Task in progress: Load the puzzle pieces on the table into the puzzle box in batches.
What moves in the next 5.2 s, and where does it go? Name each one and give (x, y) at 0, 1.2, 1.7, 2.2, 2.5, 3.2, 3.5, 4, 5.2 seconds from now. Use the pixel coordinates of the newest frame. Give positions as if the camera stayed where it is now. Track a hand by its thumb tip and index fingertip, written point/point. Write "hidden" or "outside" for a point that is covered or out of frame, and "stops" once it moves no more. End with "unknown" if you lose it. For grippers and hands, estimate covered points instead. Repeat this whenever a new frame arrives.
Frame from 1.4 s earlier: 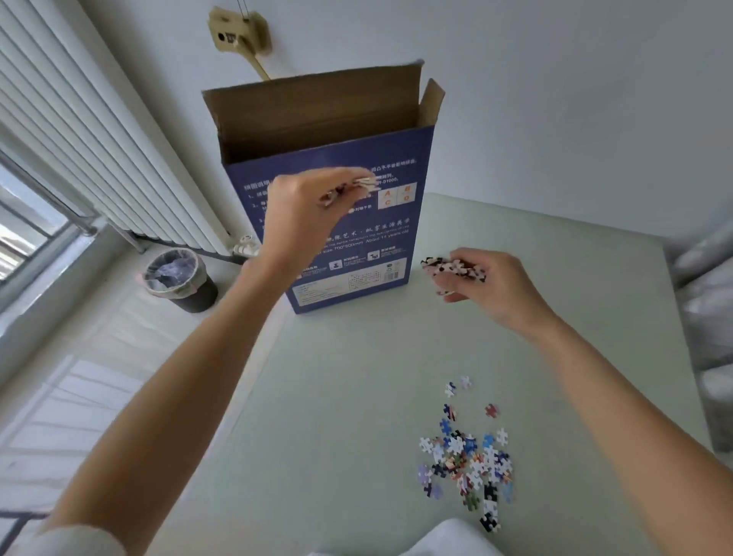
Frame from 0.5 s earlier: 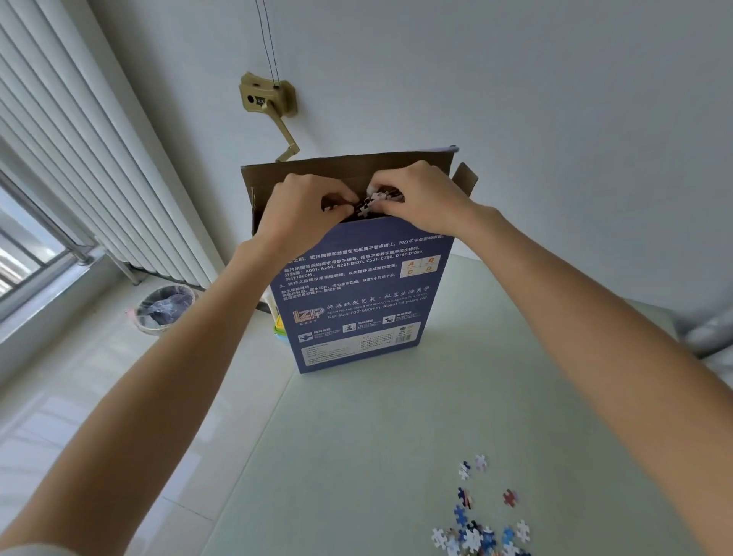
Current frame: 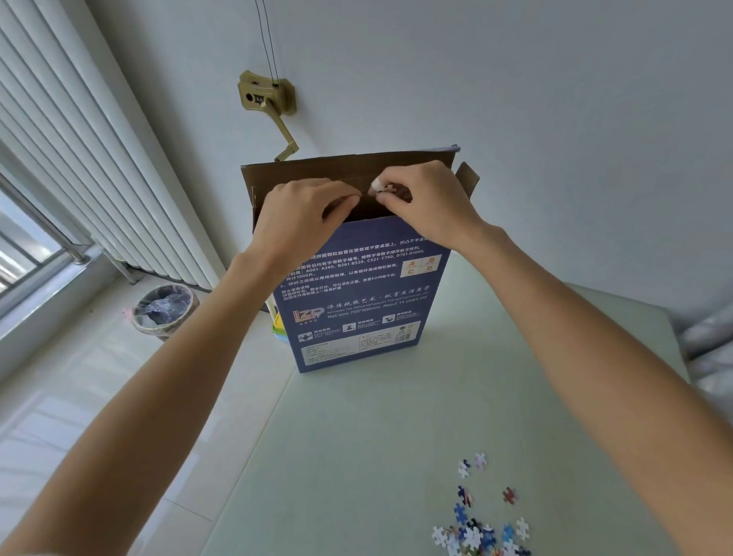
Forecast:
pile of colorful puzzle pieces: (479, 535) (479, 535) (468, 553) outside (455, 549) (435, 551) (437, 552) outside outside
left hand: (354, 193)/(359, 193) (457, 420)/(469, 408) (490, 495)/(488, 451) outside/(462, 527) outside/(459, 528) outside/(433, 533) outside/(434, 544) outside outside/(461, 545)
right hand: (378, 190)/(370, 189) (518, 474)/(509, 451) (517, 528)/(509, 485) outside outside/(483, 533) outside/(462, 545) outside/(464, 538) outside outside/(487, 554)

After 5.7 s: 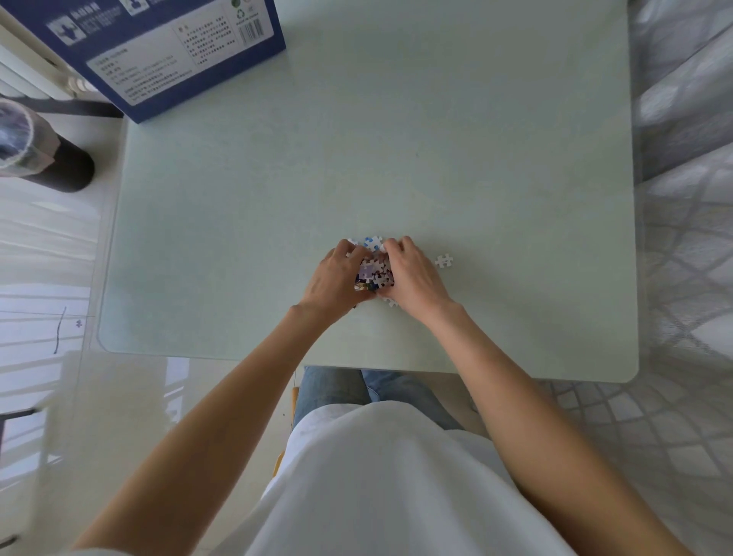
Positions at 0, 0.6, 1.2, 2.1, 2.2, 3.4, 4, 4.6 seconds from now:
handful of puzzle pieces: hidden hidden (356, 264) (298, 179) (242, 99) hidden hidden hidden
small handful of puzzle pieces: hidden hidden (399, 264) (381, 185) (347, 101) hidden hidden hidden
left hand: (375, 293)/(368, 255) (371, 285)/(368, 265) (363, 273)/(360, 250) (309, 185)/(311, 176) (258, 110)/(257, 91) outside (214, 70)/(235, 63) (356, 311)/(346, 251)
right hand: (375, 291)/(384, 247) (377, 293)/(383, 259) (387, 271)/(389, 263) (356, 192)/(359, 183) (316, 118)/(314, 100) outside (321, 109)/(310, 104) (433, 297)/(430, 263)

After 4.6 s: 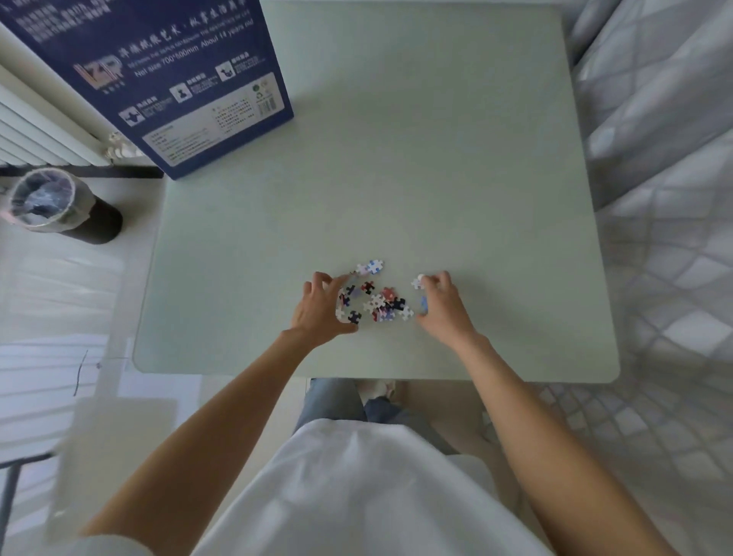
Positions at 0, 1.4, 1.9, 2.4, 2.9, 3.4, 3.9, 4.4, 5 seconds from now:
pile of colorful puzzle pieces: (378, 302) (377, 301) (372, 303) (372, 306) (375, 307) (381, 309) (384, 312) stops
left hand: (358, 326)/(348, 275) (373, 318)/(362, 290) (373, 317)/(360, 291) (372, 318)/(365, 287) (376, 313)/(371, 304) (366, 325)/(359, 310) (367, 323)/(357, 299) (367, 322)/(358, 305) (373, 327)/(367, 316)
right hand: (425, 312)/(421, 282) (377, 318)/(374, 279) (379, 309)/(380, 288) (379, 311)/(380, 292) (377, 316)/(381, 296) (391, 313)/(394, 293) (403, 314)/(403, 299) (403, 332)/(405, 316) (398, 322)/(403, 306)

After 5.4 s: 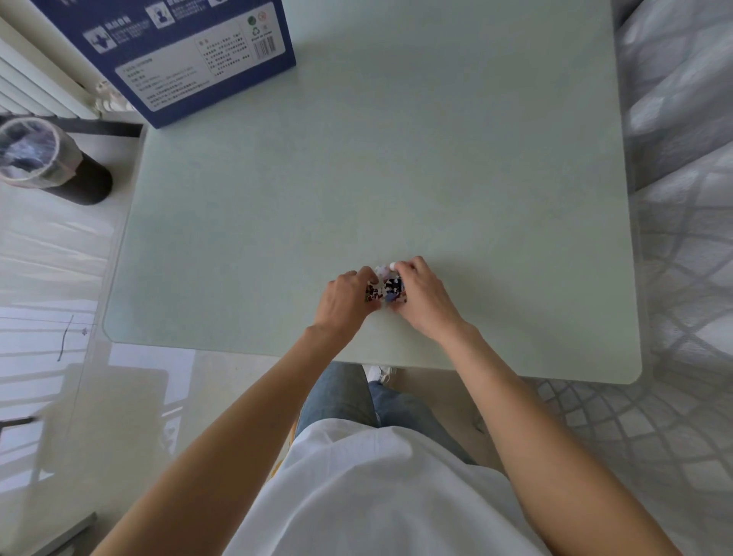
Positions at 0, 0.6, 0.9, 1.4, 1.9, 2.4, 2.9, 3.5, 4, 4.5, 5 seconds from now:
pile of colorful puzzle pieces: (385, 289) (386, 289) (380, 288) (396, 281) (388, 282) (382, 273) (307, 131) outside outside hidden hidden
left hand: (379, 299)/(372, 277) (378, 299)/(372, 280) (371, 297)/(366, 288) (383, 278)/(379, 257) (386, 274)/(374, 261) (373, 270)/(358, 262) (272, 131)/(262, 130) outside outside outside outside
right hand: (390, 299)/(390, 268) (393, 293)/(395, 272) (395, 290)/(395, 277) (397, 296)/(403, 278) (398, 290)/(397, 275) (401, 289)/(406, 281) (356, 145)/(364, 130) outside outside outside outside

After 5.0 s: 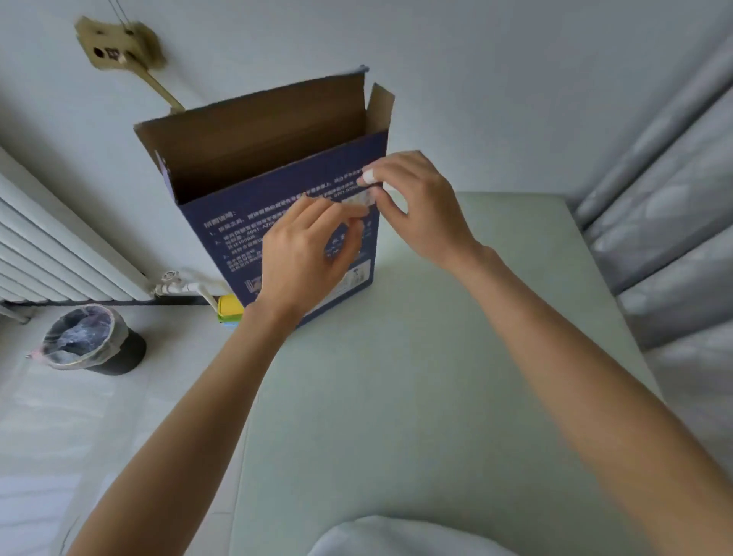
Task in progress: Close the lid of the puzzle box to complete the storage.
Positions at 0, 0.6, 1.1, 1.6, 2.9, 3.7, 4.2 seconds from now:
blue puzzle box: (286, 212) (286, 212) (302, 227) (433, 215) (511, 247) (503, 244) (502, 244)
left hand: (356, 217)/(360, 212) (374, 344)/(374, 333) (243, 219)/(183, 194) (381, 173)/(371, 139) (481, 167)/(482, 157) (531, 196)/(549, 164) (513, 190)/(540, 166)
right hand: (374, 190)/(367, 181) (462, 327)/(449, 322) (368, 168)/(391, 131) (531, 163)/(555, 122) (647, 171)/(650, 159) (607, 207)/(613, 156) (624, 179)/(631, 146)

